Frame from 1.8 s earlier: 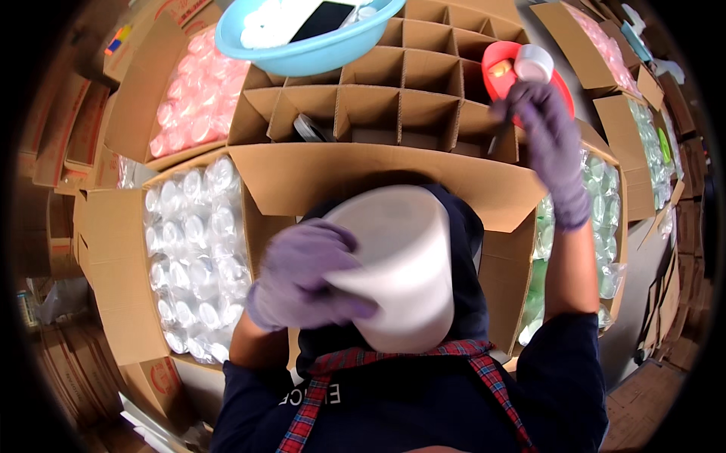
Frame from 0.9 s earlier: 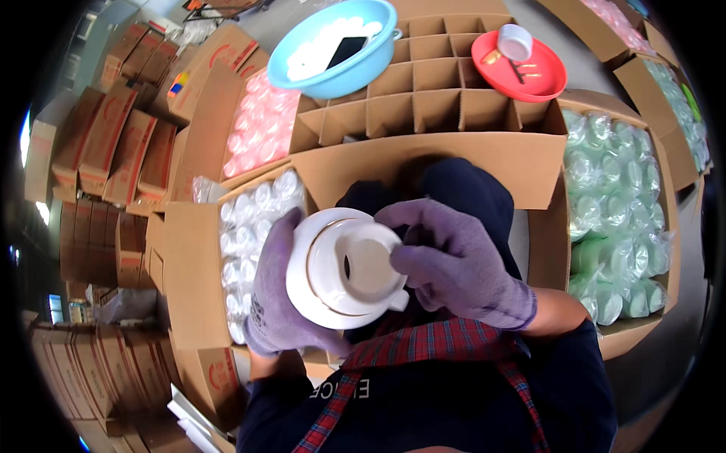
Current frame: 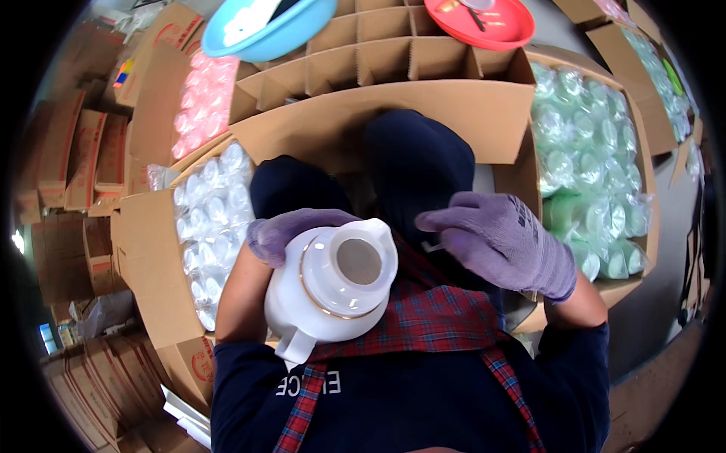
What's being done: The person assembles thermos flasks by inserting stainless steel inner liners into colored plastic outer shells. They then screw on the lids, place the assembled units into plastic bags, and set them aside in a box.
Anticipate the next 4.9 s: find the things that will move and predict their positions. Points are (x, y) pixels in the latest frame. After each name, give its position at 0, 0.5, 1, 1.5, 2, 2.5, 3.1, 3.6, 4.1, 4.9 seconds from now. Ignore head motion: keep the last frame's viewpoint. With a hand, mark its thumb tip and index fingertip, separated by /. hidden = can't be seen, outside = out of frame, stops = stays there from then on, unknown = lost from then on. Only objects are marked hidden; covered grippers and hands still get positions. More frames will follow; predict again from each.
white thermos shell: (329, 285) (339, 286) (338, 297) (344, 290) (341, 192) (354, 197) (347, 174) (347, 174) (347, 174) (345, 142)
thin dark metal blade tool: (433, 246) (440, 185) (444, 128) (403, 172) (413, 82) (416, 42) (419, 61) stops
white thermos base with black center: (290, 98) (290, 98) (290, 98) (290, 98) (290, 98) (290, 98) (310, 103) (278, 62) (314, 68) (307, 69)
light blue plastic basin: (270, 20) (270, 20) (270, 20) (270, 20) (270, 20) (270, 20) (270, 20) (270, 20) (270, 20) outside
left hand: (273, 262)/(363, 229) (300, 250)/(369, 231) (319, 250)/(376, 237) (307, 266)/(372, 241) (342, 289)/(369, 278) (321, 201)/(320, 153) (294, 103)/(296, 101) (265, 89)/(262, 85) (287, 75)/(295, 77) (298, 145)/(293, 147)
right hand: (445, 246)/(435, 231) (412, 259)/(415, 246) (391, 255)/(384, 240) (436, 176)/(424, 162) (535, 57)/(534, 50) (428, 84)/(420, 71) (453, 89)/(438, 71) (306, 79)/(284, 34) (320, 34)/(322, 2) outside

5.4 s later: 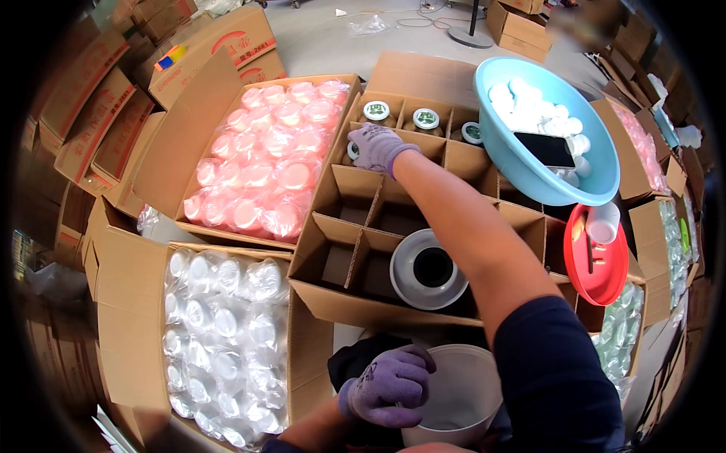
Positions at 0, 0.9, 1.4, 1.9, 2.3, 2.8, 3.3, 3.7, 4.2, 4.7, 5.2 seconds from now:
white thermos shell: (454, 394) (439, 451) outside outside (514, 452) outside outside stops
white thermos base with black center: (429, 270) (429, 270) (429, 270) (429, 270) (429, 270) (409, 249) (475, 361) (469, 448) (468, 444) stops
shiny silver inner liner: (356, 151) (564, 381) (550, 451) outside outside outside outside hidden hidden hidden hidden
left hand: (418, 413)/(413, 399) (391, 447)/(361, 353) outside outside outside (414, 250)/(376, 242) (473, 422)/(472, 357) outside outside/(456, 440) (409, 417)/(419, 378) (412, 430)/(435, 399)
right hand: (356, 158)/(354, 139) (595, 345)/(573, 270) outside/(532, 416) (532, 420)/(526, 399) (568, 430)/(555, 404) outside/(448, 441) (466, 399)/(508, 341) (511, 452)/(492, 423) outside outside/(507, 446) outside

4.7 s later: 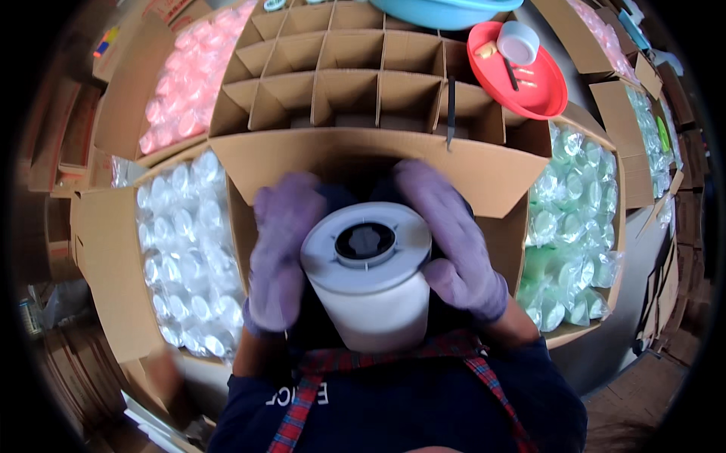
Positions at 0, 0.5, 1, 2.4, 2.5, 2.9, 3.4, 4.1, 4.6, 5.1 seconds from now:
white thermos shell: (372, 306) (372, 306) (372, 306) (385, 334) (380, 331) (363, 332) (361, 360) (390, 338) (385, 327) (364, 307)
white thermos base with black center: (365, 246) (368, 252) (366, 258) (412, 299) (405, 297) (408, 330) (407, 362) (430, 337) (402, 304) (379, 273)
two-pronged T-shaped tool: (516, 76) (516, 76) (516, 76) (516, 76) (515, 75) (511, 71) (424, 381) (440, 327) (435, 262) (517, 101)
left hand: (307, 226)/(314, 183) (309, 239)/(330, 200) (315, 238)/(324, 194) (359, 333)/(341, 314) (340, 312)/(334, 305) (363, 277)/(374, 281) (426, 312)/(410, 313) (366, 332)/(382, 327) (332, 302)/(334, 305) (318, 320)/(319, 296)
right hand: (410, 332)/(400, 232) (418, 384)/(382, 286) (403, 356)/(388, 224) (459, 192)/(469, 188) (503, 71)/(509, 70) (523, 99)/(523, 89) (453, 419)/(428, 419) (441, 344)/(445, 321) (448, 257)/(436, 242) (519, 60)/(524, 64)

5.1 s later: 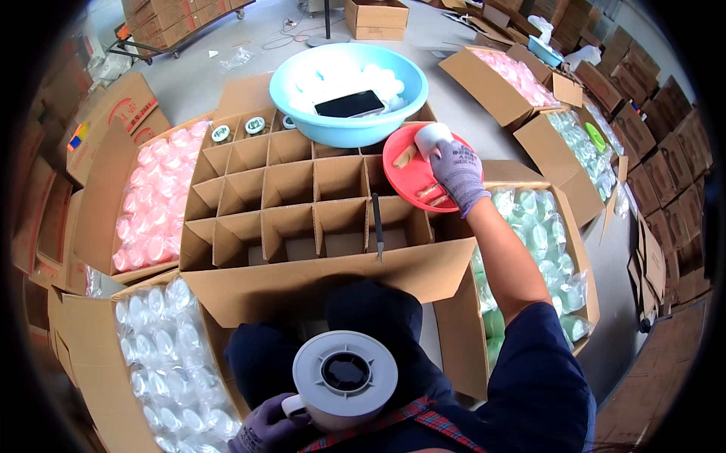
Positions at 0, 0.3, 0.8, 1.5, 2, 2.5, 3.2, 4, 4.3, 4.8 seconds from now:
white thermos shell: (340, 402) (323, 376) (337, 359) (331, 354) (332, 352) (338, 361) (362, 391) (363, 398) stops
white thermos base with black center: (345, 373) (320, 341) hidden hidden hidden hidden hidden hidden hidden hidden
white cup lid: (433, 139) (433, 139) (433, 139) (433, 139) (431, 139) (372, 367) (356, 334) (349, 343) stops
clear plastic bag: hidden hidden hidden hidden hidden hidden hidden (206, 382) (293, 250) (309, 244)
left hand: (303, 419)/(299, 399) (279, 398)/(274, 390) (294, 376)/(292, 381) (300, 381)/(298, 382) (289, 381)/(289, 346) (307, 382)/(305, 374) (427, 433)/(408, 401) (191, 405)/(193, 397) (228, 366)/(152, 276) (269, 287)/(259, 268)
right hand: (430, 153)/(436, 153) (381, 87)/(374, 75) (385, 92)/(385, 88) (358, 359)/(327, 326) (417, 142)/(448, 104) (399, 371)/(346, 336) (370, 329)/(364, 301) (335, 366)/(315, 328) (313, 166)/(310, 176) (368, 237)/(371, 207)

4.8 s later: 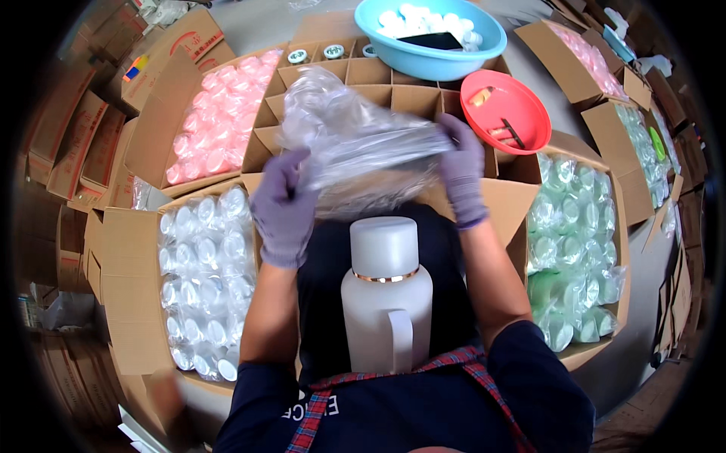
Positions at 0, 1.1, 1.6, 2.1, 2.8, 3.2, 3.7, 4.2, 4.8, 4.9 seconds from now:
white thermos shell: (387, 315) (360, 323) (370, 313) (555, 312) (537, 289) stops
white cup lid: (385, 247) (357, 247) (382, 247) (569, 350) (541, 293) stops
clear plastic bag: (357, 153) (330, 297) (356, 289) (556, 307) (537, 289) stops
clear plastic bag: hidden hidden hidden (537, 247) (513, 252) (571, 240) (588, 260) stops
green thermos shell: hidden hidden hidden (524, 249) (524, 249) (524, 249) (524, 249) (524, 259) (369, 285) (375, 304)
green thermos base with black center: hidden hidden hidden hidden hidden hidden hidden hidden (324, 237) (364, 252)
green cup lid: hidden hidden hidden hidden (544, 240) (544, 240) (544, 240) (538, 269) hidden hidden
left hand: (313, 183)/(306, 163) (317, 401)/(323, 384) (355, 396)/(343, 385) (377, 334)/(393, 323) (299, 260)/(307, 242) (291, 241)/(301, 226) (277, 254)/(285, 236) (251, 272)/(257, 255) (339, 307)/(315, 225) (356, 292)/(346, 254)
right hand: (416, 149)/(422, 122) (423, 396)/(407, 388) (392, 362)/(390, 353) (569, 292)/(571, 278) (522, 272)/(522, 267) (599, 245)/(600, 236) (564, 232)/(568, 227) (541, 235)/(542, 233) (438, 279)/(430, 250) (449, 268)/(450, 234)

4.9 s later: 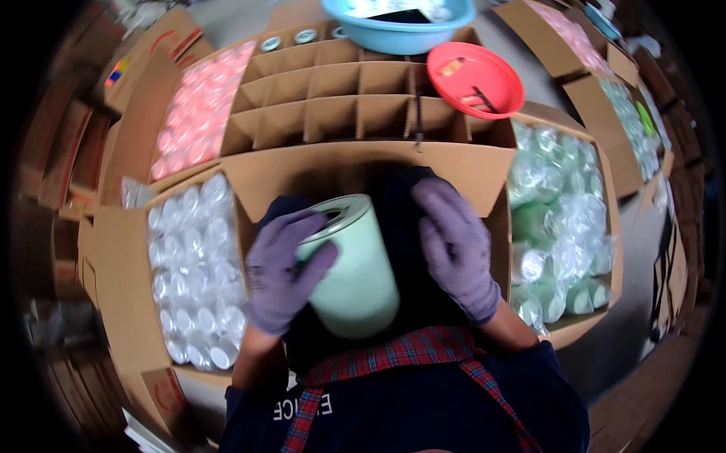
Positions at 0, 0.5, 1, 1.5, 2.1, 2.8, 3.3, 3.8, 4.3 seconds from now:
green thermos shell: (349, 272) (366, 255) (366, 255) (366, 255) (366, 255) (366, 255) (366, 255) (377, 262) (440, 286)
green thermos base with black center: (334, 217) (338, 193) (305, 108) (279, 92) (311, 121) stops
shiny silver inner liner: (305, 37) (305, 37) (305, 37) (305, 37) (305, 37) (293, 61) (276, 99) (424, 156) hidden
left hand: (325, 256)/(312, 217) (267, 214)/(272, 183) (307, 139)/(308, 115) (299, 124)/(284, 102) (293, 108)/(265, 91) (321, 121)/(279, 90) (279, 111)/(231, 90) (364, 304)/(319, 217) (367, 333)/(335, 254)
right hand: (419, 228)/(416, 192) (390, 264)/(389, 179) (344, 105)/(336, 71) (320, 117)/(329, 81) (311, 40)/(321, 35) unknown

